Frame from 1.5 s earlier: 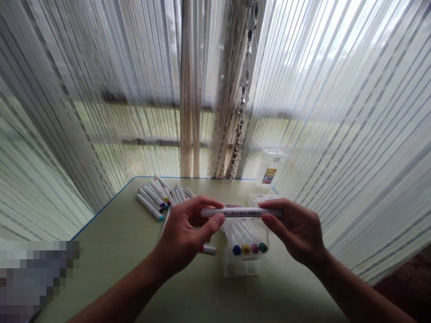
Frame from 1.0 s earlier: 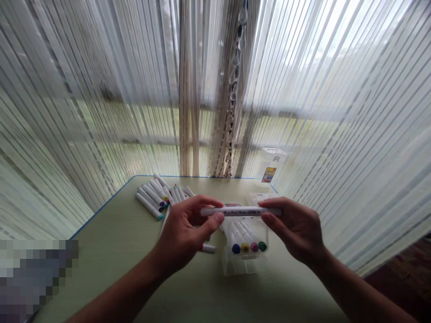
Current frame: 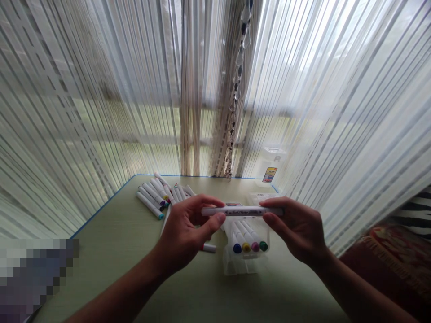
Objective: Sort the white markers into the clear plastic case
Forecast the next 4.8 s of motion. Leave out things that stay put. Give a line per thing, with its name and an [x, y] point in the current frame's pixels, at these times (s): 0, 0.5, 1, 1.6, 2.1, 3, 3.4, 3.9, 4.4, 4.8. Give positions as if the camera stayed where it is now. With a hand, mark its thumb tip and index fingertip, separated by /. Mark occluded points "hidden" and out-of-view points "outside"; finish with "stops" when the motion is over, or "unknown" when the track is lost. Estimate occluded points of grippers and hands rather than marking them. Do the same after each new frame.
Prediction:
left hand: [227, 216]/[225, 211] [227, 216]/[225, 211] [226, 214]/[225, 210] [224, 212]/[224, 210] [230, 219]/[227, 213] [227, 215]/[227, 214] [224, 211]/[226, 211] [230, 217]/[227, 214] [229, 217]/[229, 215] [233, 223]/[229, 216]

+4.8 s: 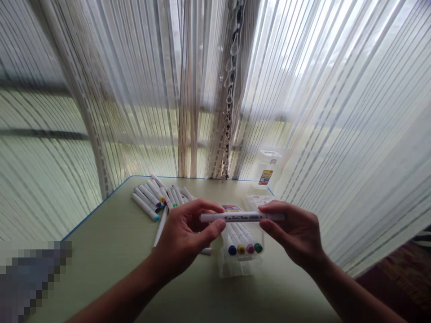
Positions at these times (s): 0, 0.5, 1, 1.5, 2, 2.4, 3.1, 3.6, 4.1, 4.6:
white marker with printed barrel: [242, 217] [242, 219] [242, 215] [241, 214] [242, 213] [241, 213] [237, 209] [228, 202] [228, 200] [233, 203]
left hand: [229, 225]/[225, 218] [225, 216]/[224, 219] [224, 219]/[221, 216] [225, 216]/[223, 213] [218, 207]/[223, 211] [220, 211]/[221, 211] [210, 201]/[217, 205] [202, 197]/[208, 201] [204, 196]/[206, 198] [213, 203]/[212, 203]
right hand: [259, 220]/[259, 214] [263, 219]/[260, 216] [263, 218]/[260, 211] [264, 216]/[260, 212] [263, 217]/[261, 210] [266, 214]/[260, 208] [273, 210]/[262, 204] [258, 198]/[251, 195] [251, 200]/[245, 196] [253, 206]/[251, 202]

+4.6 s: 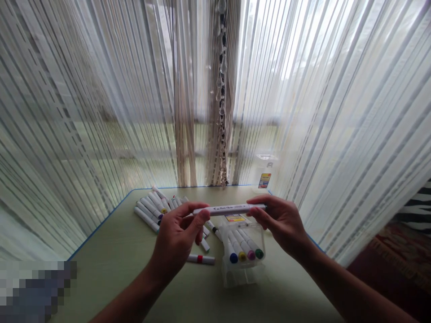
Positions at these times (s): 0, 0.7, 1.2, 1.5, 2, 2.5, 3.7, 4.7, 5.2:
left hand: [210, 211]/[210, 210] [203, 207]/[209, 207] [210, 211]/[210, 209] [202, 205]/[209, 205] [216, 217]/[211, 215] [201, 206]/[209, 206] [208, 209]/[210, 208] [212, 212]/[212, 212] [209, 208]/[212, 207]
right hand: [249, 210]/[248, 207] [258, 200]/[247, 199] [255, 203]/[248, 201] [261, 197]/[249, 196] [250, 210]/[249, 205] [261, 198]/[250, 198] [257, 200]/[251, 197] [260, 201]/[251, 201] [263, 196]/[251, 196]

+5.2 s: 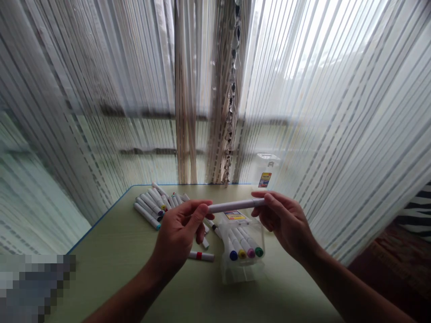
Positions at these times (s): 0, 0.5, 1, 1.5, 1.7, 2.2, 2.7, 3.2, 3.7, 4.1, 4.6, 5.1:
left hand: [210, 206]/[213, 205] [217, 214]/[213, 213] [209, 206]/[212, 206] [218, 218]/[213, 217] [218, 216]/[213, 215] [203, 202]/[211, 203] [215, 211]/[213, 209] [211, 207]/[212, 204] [218, 215]/[214, 215] [212, 208]/[212, 204] [203, 204]/[210, 200] [217, 215]/[214, 209]
right hand: [265, 195]/[253, 195] [255, 206]/[251, 201] [264, 198]/[253, 198] [254, 209]/[254, 205] [256, 206]/[253, 204] [267, 195]/[253, 196] [254, 207]/[253, 204] [265, 197]/[250, 197] [253, 209]/[250, 207] [260, 202]/[249, 199] [266, 197]/[249, 195] [253, 210]/[250, 204]

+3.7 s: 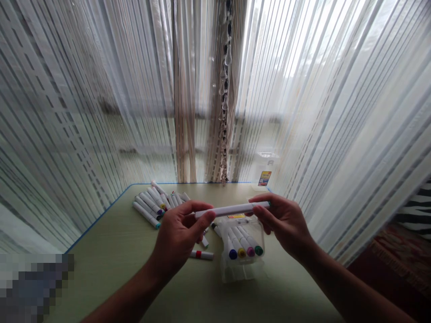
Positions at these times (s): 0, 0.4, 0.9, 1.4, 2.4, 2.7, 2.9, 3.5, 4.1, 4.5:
left hand: [217, 214]/[213, 213] [211, 206]/[211, 203] [202, 202]/[209, 198] [217, 213]/[213, 208] [205, 204]/[211, 204] [216, 213]/[213, 213] [216, 214]/[213, 214] [202, 203]/[210, 203] [218, 214]/[214, 209] [210, 206]/[212, 203]
right hand: [252, 207]/[249, 205] [259, 200]/[249, 197] [265, 195]/[248, 194] [252, 208]/[250, 203] [264, 199]/[250, 196] [255, 206]/[250, 204] [254, 207]/[250, 206] [266, 198]/[251, 197] [252, 209]/[250, 206] [261, 199]/[249, 197]

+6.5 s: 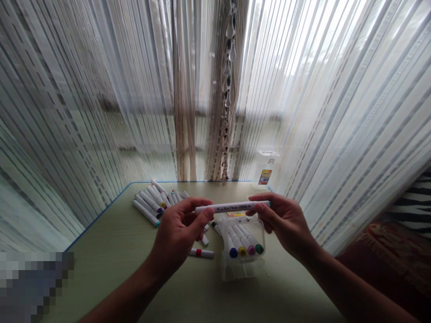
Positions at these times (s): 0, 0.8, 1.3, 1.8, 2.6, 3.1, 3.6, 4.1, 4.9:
white marker with printed barrel: [232, 207] [233, 207] [233, 206] [233, 209] [234, 210] [235, 204] [241, 219] [241, 219] [236, 206]
left hand: [215, 210]/[213, 208] [210, 204]/[213, 205] [204, 202]/[213, 203] [219, 215]/[215, 211] [224, 224]/[219, 213] [213, 210]/[212, 205] [236, 248]/[236, 223] [236, 249]/[238, 222] [212, 210]/[218, 210]
right hand: [255, 205]/[249, 201] [261, 199]/[249, 199] [264, 197]/[249, 198] [252, 205]/[248, 204] [259, 197]/[252, 199] [258, 201]/[256, 200] [254, 201]/[250, 203] [253, 202]/[251, 204] [262, 198]/[260, 198]

